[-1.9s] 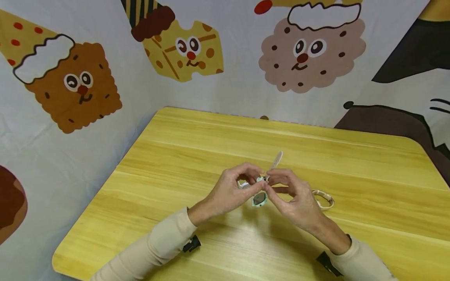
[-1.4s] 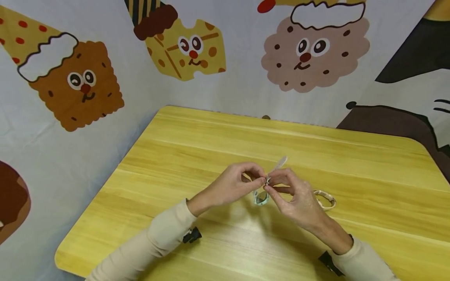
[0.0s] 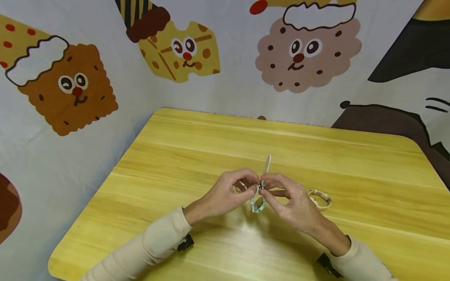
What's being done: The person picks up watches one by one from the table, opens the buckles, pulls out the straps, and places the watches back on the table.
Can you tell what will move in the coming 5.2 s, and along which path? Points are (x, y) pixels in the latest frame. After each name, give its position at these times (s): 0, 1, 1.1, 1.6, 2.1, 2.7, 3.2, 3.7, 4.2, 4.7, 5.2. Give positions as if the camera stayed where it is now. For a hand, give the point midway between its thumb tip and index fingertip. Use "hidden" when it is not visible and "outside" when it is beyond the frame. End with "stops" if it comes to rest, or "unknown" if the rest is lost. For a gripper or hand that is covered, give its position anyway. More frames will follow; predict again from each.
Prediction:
left hand: (260, 189) (259, 192) (260, 192) (259, 191) (258, 189) (256, 185) (255, 182) (252, 179) (248, 177) (244, 173) (243, 172)
right hand: (263, 188) (264, 188) (266, 188) (265, 189) (264, 192) (263, 196) (262, 198) (258, 196) stops

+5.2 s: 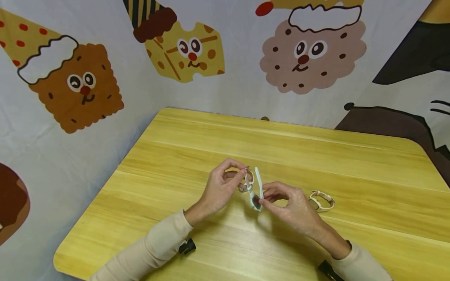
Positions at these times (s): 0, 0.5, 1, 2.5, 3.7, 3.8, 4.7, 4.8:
left hand: (247, 172) (248, 172) (248, 175) (255, 171) (250, 165) (249, 166) (256, 191) (257, 192)

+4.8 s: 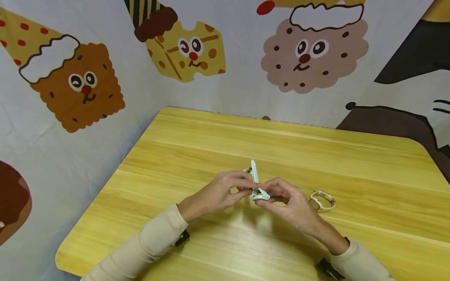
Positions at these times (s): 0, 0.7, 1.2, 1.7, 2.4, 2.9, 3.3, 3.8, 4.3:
mint green watch: (258, 191) (255, 195) (246, 184) (227, 178) (220, 176) (220, 177) (220, 177) (221, 169) (221, 169)
left hand: (258, 192) (256, 196) (244, 185) (222, 178) (219, 176) (219, 174) (218, 172) (220, 166) (231, 171)

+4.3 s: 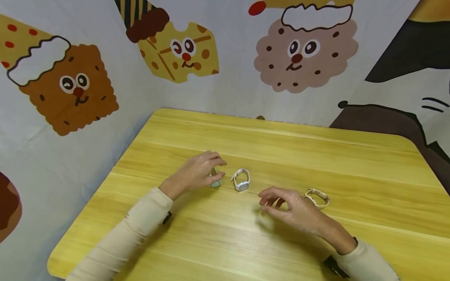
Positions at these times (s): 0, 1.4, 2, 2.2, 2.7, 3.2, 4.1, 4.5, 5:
white watch: (241, 180) (244, 180) (248, 182) (251, 184) (265, 190) (270, 191) (303, 184) (302, 188) (299, 188)
left hand: (226, 171) (241, 188) (242, 190) (243, 192) (252, 199) (256, 201) (281, 191) stops
right hand: (262, 205) (264, 205) (269, 197) (272, 187) (270, 185) (273, 186) (289, 190) (285, 192) (288, 196)

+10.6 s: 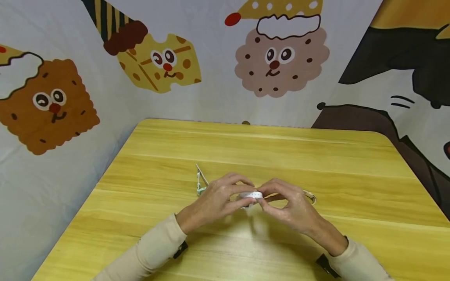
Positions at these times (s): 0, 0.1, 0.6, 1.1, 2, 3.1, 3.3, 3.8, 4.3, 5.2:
right hand: (260, 200) (259, 199) (261, 198) (260, 198) (259, 200) (260, 195) (257, 194) (258, 196) (259, 195) (268, 194)

